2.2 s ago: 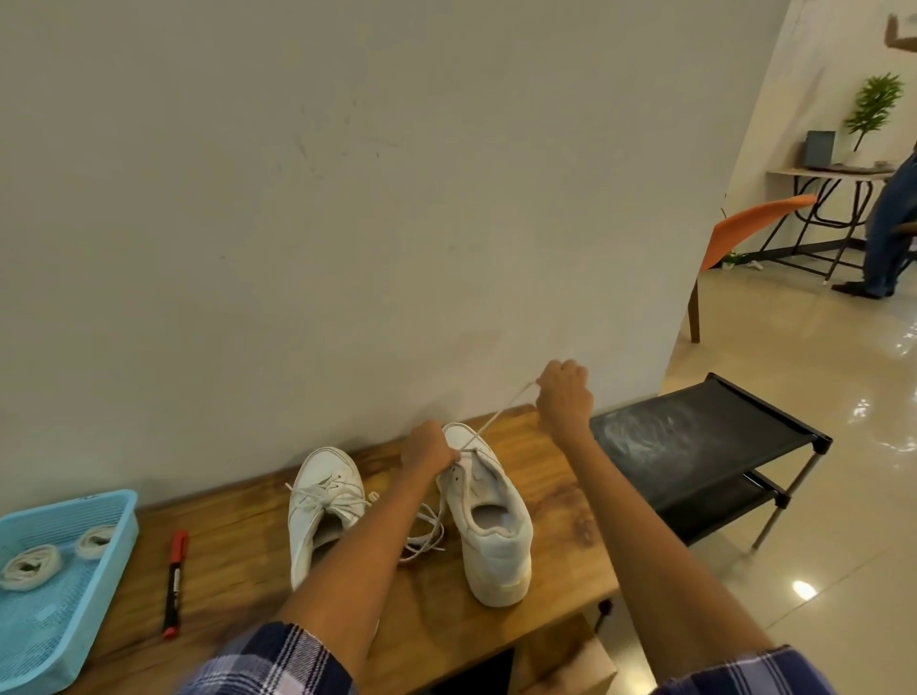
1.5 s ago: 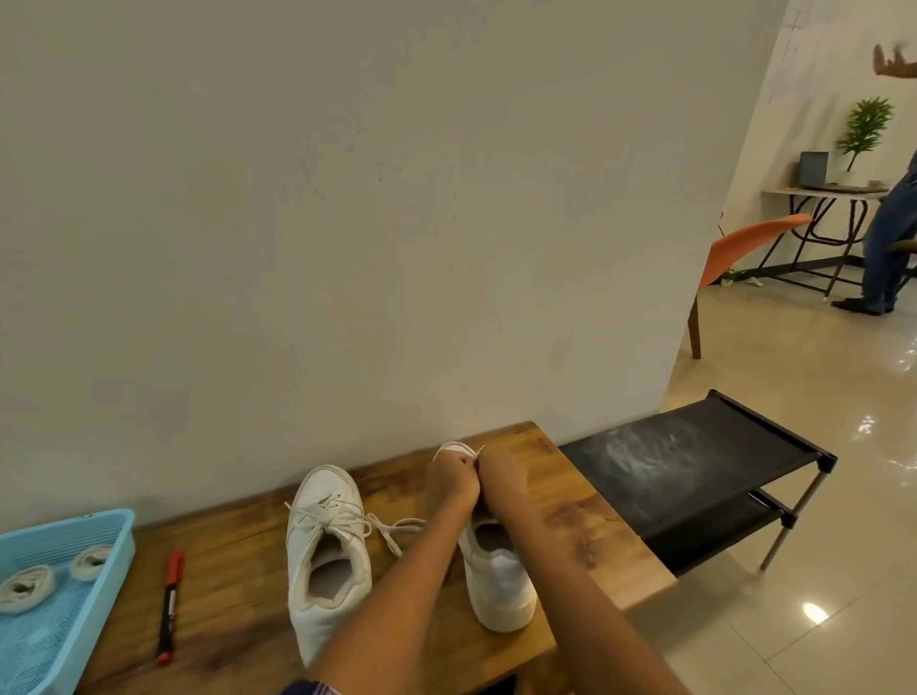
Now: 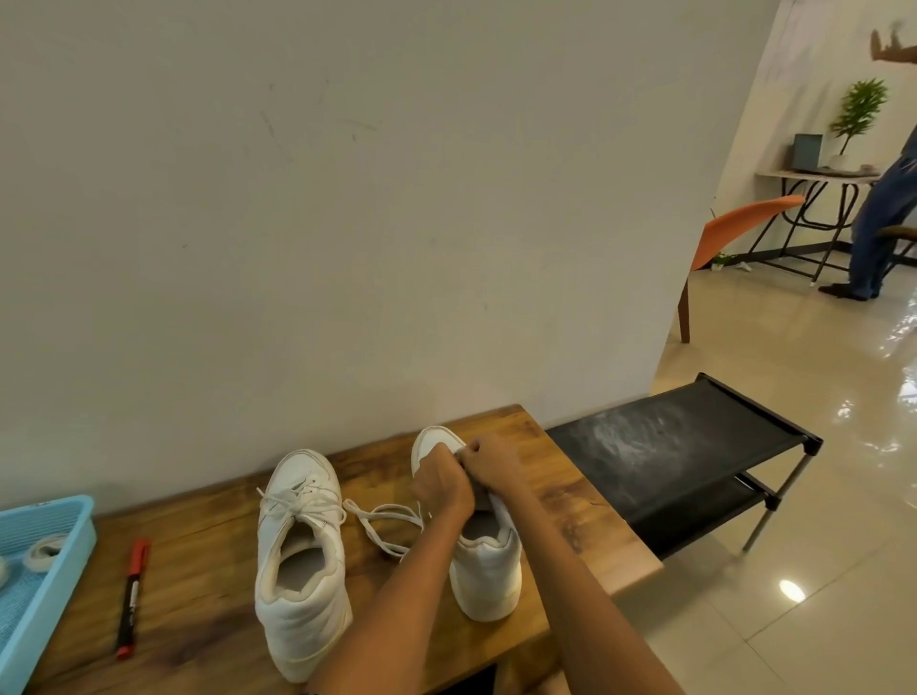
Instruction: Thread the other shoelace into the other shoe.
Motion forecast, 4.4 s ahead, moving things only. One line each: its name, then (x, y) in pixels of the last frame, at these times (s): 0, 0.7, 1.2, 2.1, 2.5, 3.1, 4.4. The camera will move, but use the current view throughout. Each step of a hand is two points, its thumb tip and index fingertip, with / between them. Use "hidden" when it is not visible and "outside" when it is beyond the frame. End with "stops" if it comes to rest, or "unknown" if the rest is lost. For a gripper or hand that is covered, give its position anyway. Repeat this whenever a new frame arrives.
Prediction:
white shoelace: (390, 522) (483, 436) (476, 445) (461, 455) (484, 402) (484, 393) (473, 443)
white sneaker: (479, 537) (479, 525) (479, 529) (472, 524) (472, 524) (472, 524) (478, 519)
left hand: (451, 447)/(447, 455) (439, 455)/(440, 445) (442, 457)/(440, 445) (391, 362)/(414, 367) (464, 170)/(489, 189) (445, 27)/(473, 58) (447, 447)/(428, 439)
right hand: (459, 445)/(465, 471) (541, 307)/(532, 312) (504, 398)/(505, 413) (504, 359)/(496, 367) (527, 186)/(503, 172) (551, 98)/(534, 97) (506, 428)/(511, 446)

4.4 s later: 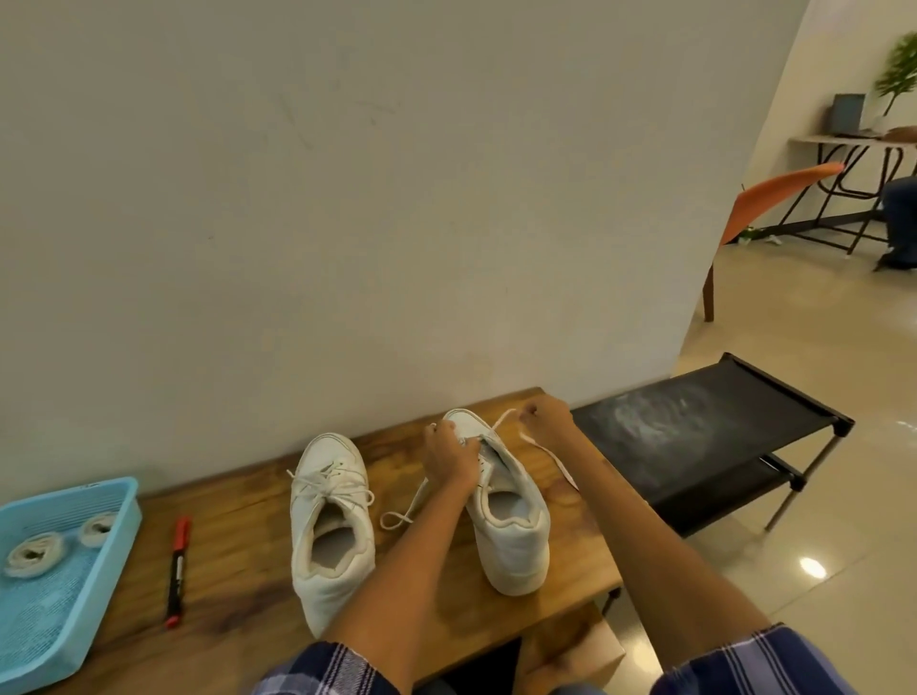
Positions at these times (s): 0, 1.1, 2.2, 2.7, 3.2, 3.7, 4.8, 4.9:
white shoelace: (494, 427) (486, 305) (488, 289) (497, 290) (503, 292) (484, 290) (493, 369) (515, 380)
white sneaker: (502, 502) (486, 577) stops
left hand: (469, 431)/(450, 423) (450, 36)/(462, 41) outside outside outside (507, 22)/(504, 11) (414, 190)/(435, 181) (408, 290)/(421, 282)
right hand: (527, 412)/(532, 430) (495, 39)/(492, 32) outside outside outside (531, 32)/outside (534, 195)/(515, 206) (574, 230)/(558, 232)

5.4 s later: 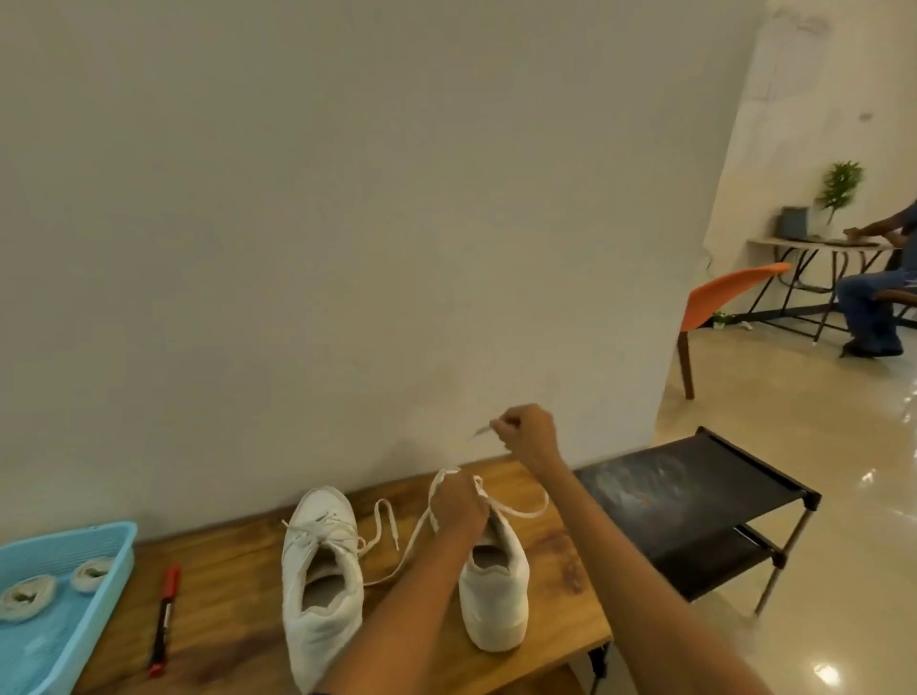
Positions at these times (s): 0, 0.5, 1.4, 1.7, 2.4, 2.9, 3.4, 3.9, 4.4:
white shoelace: (480, 490) (483, 478) (462, 503) (455, 505) (456, 508) (453, 499) (456, 500) (432, 518) (439, 508)
left hand: (476, 477)/(468, 479) (467, 482)/(449, 485) (441, 506)/(439, 509) (438, 506)/(438, 508) (439, 505)/(441, 507) (443, 488)/(448, 508) (450, 495)/(453, 504) (434, 495)/(426, 521) (437, 499)/(418, 499)
right hand: (493, 418)/(499, 435) (574, 348)/(562, 338) (459, 499)/(458, 497) (451, 501)/(446, 500) (459, 503)/(459, 503) (463, 495)/(459, 495) (463, 500)/(454, 497) (460, 509)/(481, 516) (468, 509)/(483, 518)

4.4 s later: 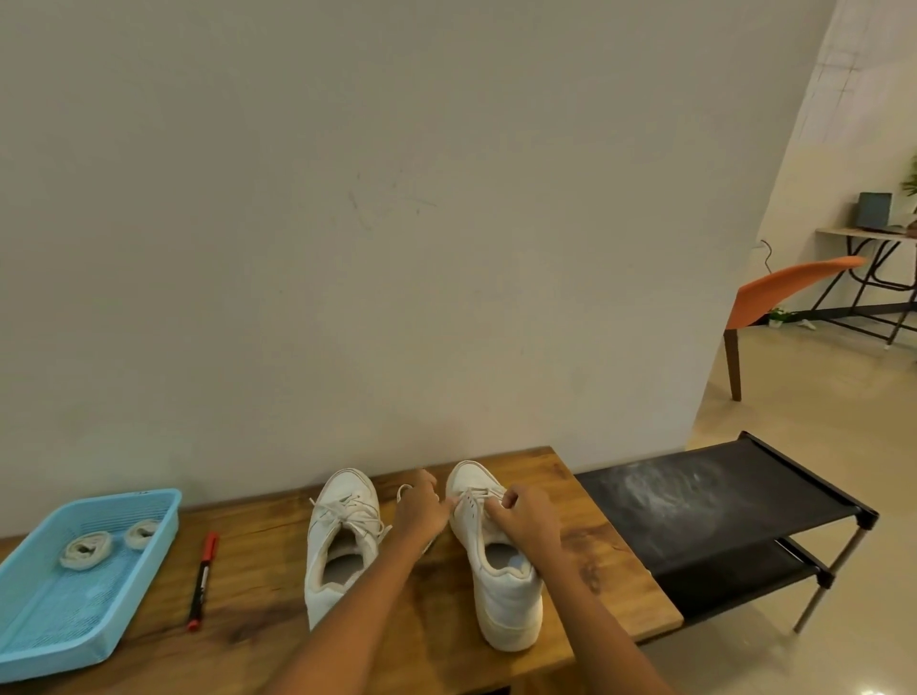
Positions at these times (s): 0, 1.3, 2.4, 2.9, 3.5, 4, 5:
white shoelace: (458, 497) (434, 551) (440, 546) (433, 553) (460, 577) (426, 561) (427, 551)
left hand: (457, 488)/(439, 487) (452, 460)/(460, 461) (440, 460)/(435, 462) (477, 459)/(479, 464) (476, 472)/(483, 479) (482, 489)/(488, 495) (483, 483)/(490, 493)
right hand: (488, 501)/(502, 511) (492, 494)/(506, 508) (496, 456)/(488, 457) (505, 453)/(497, 455) (496, 497)/(496, 506) (507, 499)/(500, 509) (494, 483)/(510, 498)

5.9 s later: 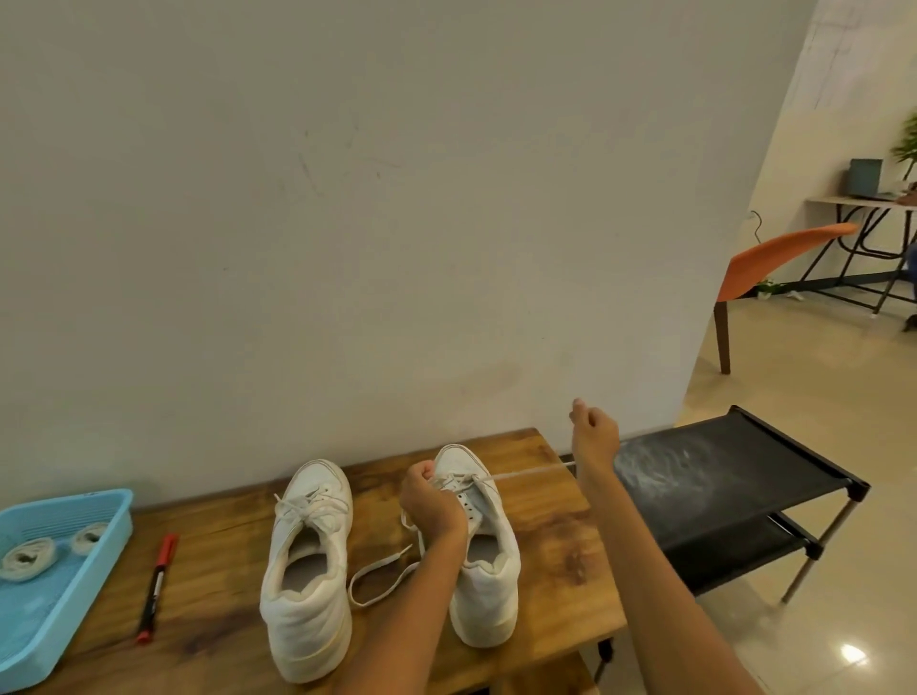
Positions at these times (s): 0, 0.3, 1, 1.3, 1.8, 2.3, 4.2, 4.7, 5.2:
white shoelace: (480, 480) (461, 483) (467, 479) (466, 482) (464, 482) (465, 485) (450, 493) stops
white sneaker: (479, 547) (479, 548) (476, 546) (477, 548) (477, 546) (479, 549) (473, 566) (470, 563) (466, 555)
left hand: (429, 489)/(429, 466) (427, 491)/(429, 465) (442, 489)/(442, 491) (439, 485)/(438, 493) (442, 476)/(432, 471) (442, 489)/(441, 482) (433, 489)/(446, 503) (444, 480)/(448, 491) (415, 474)/(426, 481)
right hand: (580, 401)/(567, 424) (482, 478)/(494, 496) (513, 463)/(512, 485) (485, 474)/(495, 481) (490, 480)/(494, 487) (491, 479)/(487, 479) (465, 482)/(465, 498) unknown

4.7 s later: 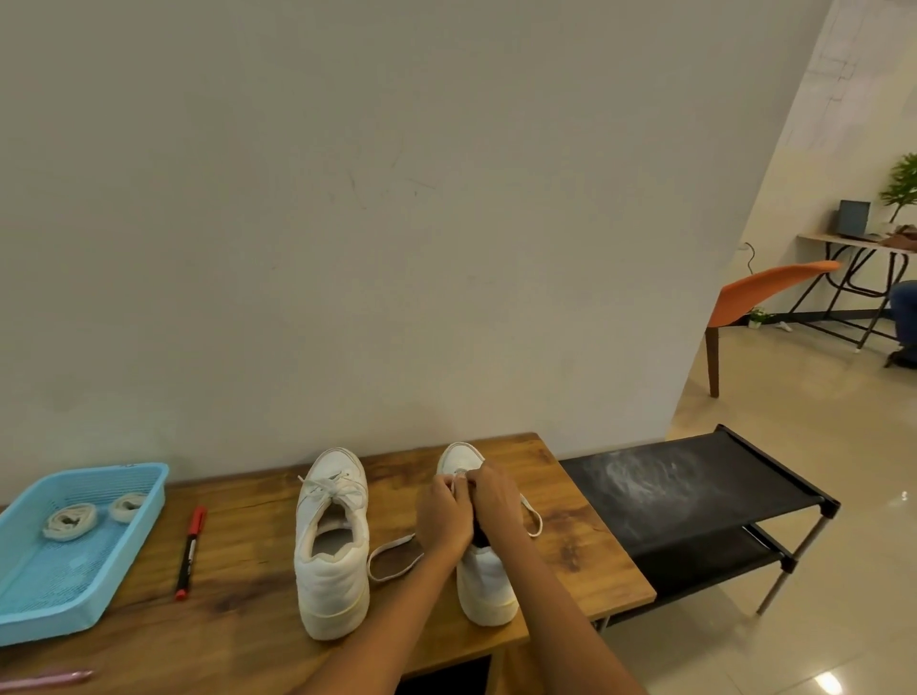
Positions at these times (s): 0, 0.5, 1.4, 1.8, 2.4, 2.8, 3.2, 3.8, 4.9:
white shoelace: (461, 477) (458, 478) (458, 481) (449, 483) (443, 496) (431, 500) (430, 519) (440, 519) (412, 544)
left hand: (457, 469)/(458, 481) (429, 464)/(438, 471) (449, 479)/(445, 498) (423, 464)/(425, 482) (432, 491)/(428, 492) (400, 422)/(404, 420) (441, 421)/(435, 401) (439, 443)/(444, 453) (463, 468)/(465, 477)

